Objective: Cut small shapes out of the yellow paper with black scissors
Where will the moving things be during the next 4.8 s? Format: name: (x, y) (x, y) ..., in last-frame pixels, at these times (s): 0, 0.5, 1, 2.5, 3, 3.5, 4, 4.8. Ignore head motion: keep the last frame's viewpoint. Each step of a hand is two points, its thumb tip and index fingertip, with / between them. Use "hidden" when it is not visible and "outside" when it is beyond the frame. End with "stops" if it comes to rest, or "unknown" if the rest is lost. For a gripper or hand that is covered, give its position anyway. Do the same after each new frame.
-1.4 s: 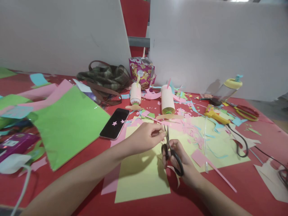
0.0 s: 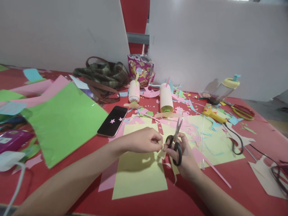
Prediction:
black-handled scissors: (175, 140) (173, 143) (179, 139) (167, 144) (167, 144) (168, 143) (167, 144) (165, 148)
small yellow paper cutout: (163, 148) (163, 151) (167, 144) (164, 131) (164, 131) (164, 130) (164, 131) (160, 134)
left hand: (159, 147)/(153, 149) (163, 152)/(155, 156) (163, 149)/(160, 153) (161, 134)/(158, 140) (162, 134)/(159, 140) (164, 133)/(161, 140) (162, 134)/(158, 140) (160, 135)/(156, 142)
right hand: (167, 150)/(177, 140) (164, 154)/(175, 141) (170, 145)/(180, 138) (173, 153)/(170, 145) (173, 153)/(170, 145) (172, 152)/(170, 146) (171, 153)/(169, 147) (167, 156)/(168, 150)

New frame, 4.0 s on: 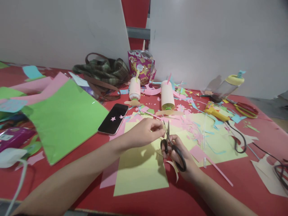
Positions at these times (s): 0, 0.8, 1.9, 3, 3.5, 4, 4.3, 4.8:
black-handled scissors: (169, 142) (166, 146) (175, 140) (179, 138) (182, 137) (173, 138) (169, 142) (169, 142)
small yellow paper cutout: (165, 128) (161, 131) (163, 149) (168, 145) (170, 142) (166, 129) stops
left hand: (163, 132)/(160, 138) (161, 133)/(157, 140) (158, 149)/(156, 153) (162, 147)/(161, 152) (168, 144)/(163, 149) (165, 130)/(163, 138) (165, 130)/(163, 138) (166, 132)/(163, 139)
right hand: (173, 151)/(170, 145) (169, 154)/(169, 148) (167, 151)/(175, 141) (169, 147)/(178, 138) (172, 143)/(182, 137) (172, 144)/(175, 140) (172, 151)/(170, 142) (173, 151)/(171, 143)

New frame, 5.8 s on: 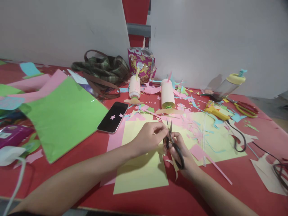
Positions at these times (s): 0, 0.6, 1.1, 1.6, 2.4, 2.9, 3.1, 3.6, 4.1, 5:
black-handled scissors: (171, 139) (170, 141) (168, 143) (168, 144) (175, 138) (175, 138) (178, 137) (178, 136) (170, 139) (170, 139)
small yellow paper cutout: (168, 128) (167, 129) (164, 129) (163, 131) (166, 150) (165, 149) (166, 146) (168, 145) (164, 127) (167, 128)
left hand: (167, 131)/(164, 139) (166, 131)/(163, 138) (161, 131)/(156, 138) (162, 132)/(159, 140) (160, 151)/(156, 156) (160, 148)/(157, 153) (161, 145)/(158, 151) (165, 145)/(162, 152) (164, 127)/(162, 135) (166, 130)/(166, 139)
right hand: (172, 147)/(171, 141) (172, 149)/(172, 142) (169, 151)/(170, 144) (169, 152)/(171, 144) (166, 149)/(176, 138) (167, 147)/(176, 138) (169, 146)/(178, 138) (169, 145)/(178, 137) (170, 148)/(171, 139) (172, 147)/(171, 140)

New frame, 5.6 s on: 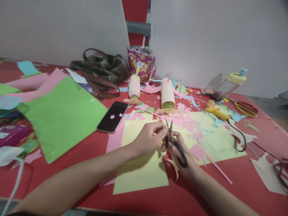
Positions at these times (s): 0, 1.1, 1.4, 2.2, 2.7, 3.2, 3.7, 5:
black-handled scissors: (170, 139) (170, 139) (170, 139) (167, 142) (175, 136) (175, 137) (177, 136) (170, 139)
small yellow paper cutout: (168, 128) (168, 128) (167, 128) (162, 129) (164, 143) (166, 148) (169, 144) (167, 127)
left hand: (168, 130)/(167, 139) (167, 129)/(165, 137) (166, 130)/(165, 137) (160, 131)/(155, 137) (160, 142)/(156, 148) (161, 147)/(157, 153) (166, 146)/(161, 153) (165, 130)/(163, 138)
right hand: (171, 146)/(170, 139) (172, 147)/(171, 140) (171, 147)/(171, 140) (168, 150)/(169, 143) (168, 146)/(177, 138) (167, 149)/(176, 137) (168, 146)/(178, 136) (174, 151)/(172, 141)

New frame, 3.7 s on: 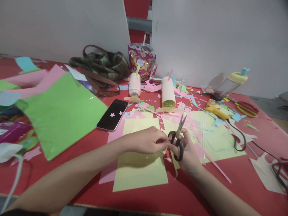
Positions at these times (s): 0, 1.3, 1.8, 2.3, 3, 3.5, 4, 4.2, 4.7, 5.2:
black-handled scissors: (177, 135) (170, 138) (170, 138) (170, 139) (167, 141) (171, 137) (178, 133) (178, 134) (172, 138) (170, 138)
small yellow paper cutout: (169, 143) (167, 126) (167, 127) (167, 127) (163, 128) (163, 131) (165, 138) (166, 143) (163, 146) (161, 145)
left hand: (166, 144)/(161, 152) (165, 128)/(163, 137) (166, 129)/(164, 137) (166, 129)/(164, 136) (159, 130)/(154, 135) (161, 130)/(158, 138) (163, 136)/(160, 142) (165, 141)/(161, 148) (162, 147)/(162, 153) (160, 146)/(160, 150)
right hand: (168, 144)/(178, 135) (174, 150)/(172, 140) (172, 149)/(172, 141) (173, 148)/(172, 141) (168, 148)/(170, 143) (170, 140)/(174, 139) (170, 140)/(179, 135) (168, 143)/(179, 135) (163, 149)/(174, 139) (163, 148)/(173, 139)

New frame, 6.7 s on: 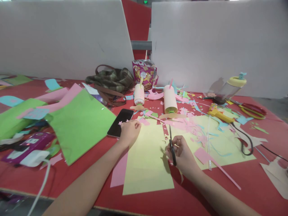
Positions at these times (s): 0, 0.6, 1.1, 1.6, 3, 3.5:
black-handled scissors: (171, 143) (174, 141) (176, 140) (175, 140) (174, 141) (180, 136)
left hand: (139, 125)/(138, 129) (142, 125)/(144, 123) (152, 135)/(152, 137) (151, 136)/(151, 138) (142, 123)/(144, 123) (162, 147)/(162, 144)
right hand: (166, 154)/(173, 145) (168, 152)/(176, 143) (169, 149)/(178, 141) (169, 151)/(178, 141) (168, 151)/(176, 142) (173, 143)/(182, 139)

